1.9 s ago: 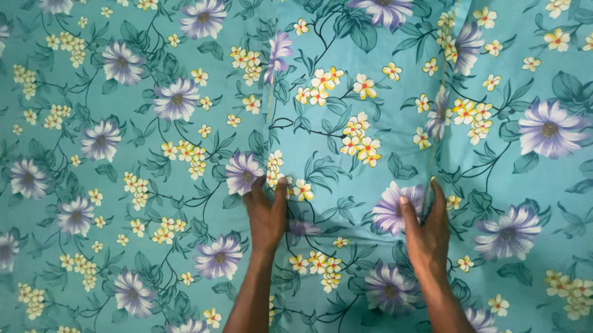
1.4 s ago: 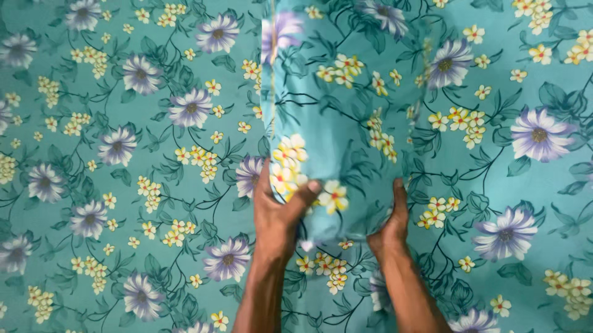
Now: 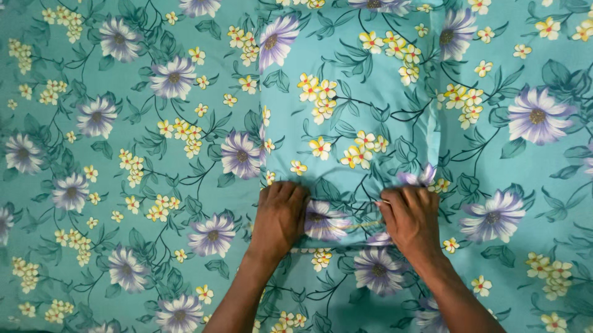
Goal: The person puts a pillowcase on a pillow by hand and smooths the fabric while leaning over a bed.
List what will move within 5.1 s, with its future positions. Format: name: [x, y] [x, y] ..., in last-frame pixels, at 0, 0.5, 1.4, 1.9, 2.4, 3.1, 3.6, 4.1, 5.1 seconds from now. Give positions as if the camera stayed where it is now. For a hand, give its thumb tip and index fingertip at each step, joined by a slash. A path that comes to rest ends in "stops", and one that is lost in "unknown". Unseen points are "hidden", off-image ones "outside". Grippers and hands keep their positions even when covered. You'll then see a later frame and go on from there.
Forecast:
pillow in teal floral pillowcase: [347, 120] [349, 122] [352, 123] [352, 123] [354, 135] [354, 140] [356, 137] [357, 126] [349, 123]
left hand: [306, 201]/[306, 191] [316, 246]/[312, 220] [271, 238]/[268, 235] [265, 213]/[269, 203] [319, 24]/[302, 8] [317, 55]/[285, 23] [305, 56]/[275, 19] [302, 59]/[265, 33] [280, 154]/[267, 132]
right hand: [378, 205]/[383, 194] [377, 246]/[385, 226] [411, 251]/[416, 233] [406, 249]/[417, 224] [343, 63]/[362, 22] [351, 75]/[363, 30] [386, 62]/[402, 20] [394, 58]/[413, 21] [408, 154]/[422, 123]

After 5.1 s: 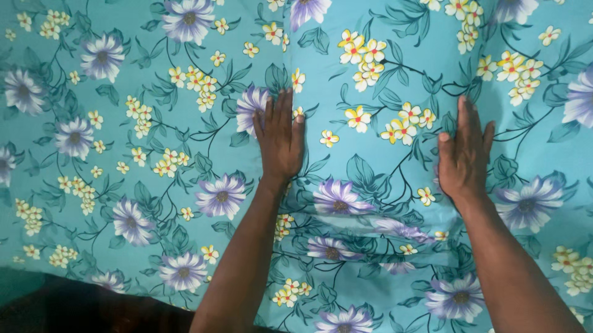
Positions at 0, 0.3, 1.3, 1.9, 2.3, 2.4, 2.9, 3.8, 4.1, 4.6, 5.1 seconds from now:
pillow in teal floral pillowcase: [382, 93] [379, 89] [367, 91] [374, 101] [376, 93] [378, 88] [379, 85] [370, 77] [391, 70] [399, 93] [398, 91]
left hand: [300, 121]/[288, 95] [306, 121]/[284, 100] [280, 195]/[263, 183] [276, 234]/[281, 224] [274, 180]/[267, 176] [276, 156]/[269, 155] [288, 151]/[273, 146] [348, 149]/[335, 122] [466, 218]/[413, 171] [462, 184]/[454, 163] [457, 211]/[439, 170]
right hand: [444, 135]/[465, 101] [415, 142]/[441, 112] [394, 215]/[415, 191] [423, 259]/[414, 244] [448, 204]/[445, 196] [454, 176]/[452, 170] [448, 171]/[456, 167] [441, 148]/[429, 133] [341, 168]/[339, 148] [316, 188]/[320, 168] [365, 236]/[349, 226]

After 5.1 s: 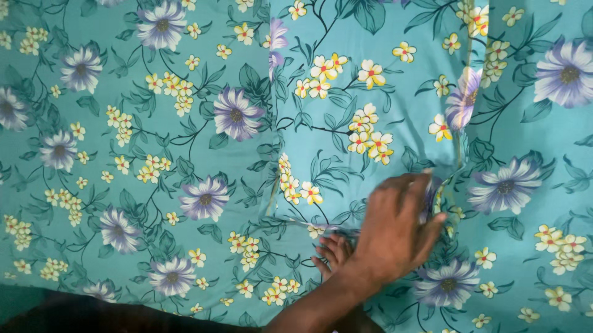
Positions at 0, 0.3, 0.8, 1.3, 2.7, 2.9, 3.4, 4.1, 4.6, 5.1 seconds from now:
pillow in teal floral pillowcase: [369, 97] [368, 94] [369, 93] [371, 109] [349, 82] [346, 59] [301, 73] [241, 72] [233, 65] [231, 92]
left hand: [437, 218]/[416, 177] [305, 178]/[267, 161] [308, 157]/[275, 148] [295, 146]/[284, 135] [282, 114]/[277, 89] [276, 94]/[273, 67] [200, 144]/[201, 101] [116, 154]/[128, 106] [102, 165]/[104, 102] [99, 192]/[100, 132]
right hand: [354, 240]/[338, 230] [412, 243]/[456, 242] [418, 182]/[458, 172] [442, 158]/[442, 162] [417, 128]/[437, 89] [431, 87]/[432, 61] [411, 80]/[408, 55] [396, 32]/[357, 26] [395, 35]/[356, 29] [384, 67]/[352, 49]

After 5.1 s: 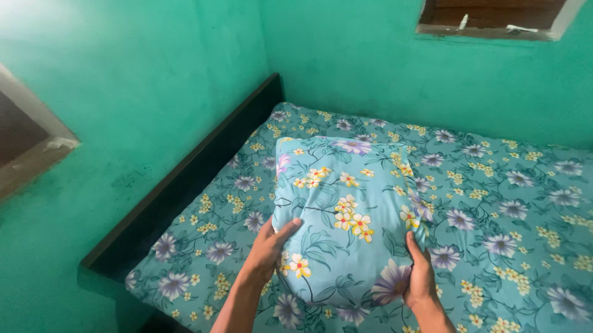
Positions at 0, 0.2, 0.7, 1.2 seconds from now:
pillow in teal floral pillowcase: [345, 218] [338, 218] [320, 215] [325, 213]
left hand: [297, 222]/[299, 212] [291, 222]/[292, 211] [275, 221]/[274, 212] [282, 204]/[282, 202]
right hand: [411, 235]/[399, 229] [402, 233]/[392, 227] [374, 234]/[369, 228] [368, 235]/[367, 229]

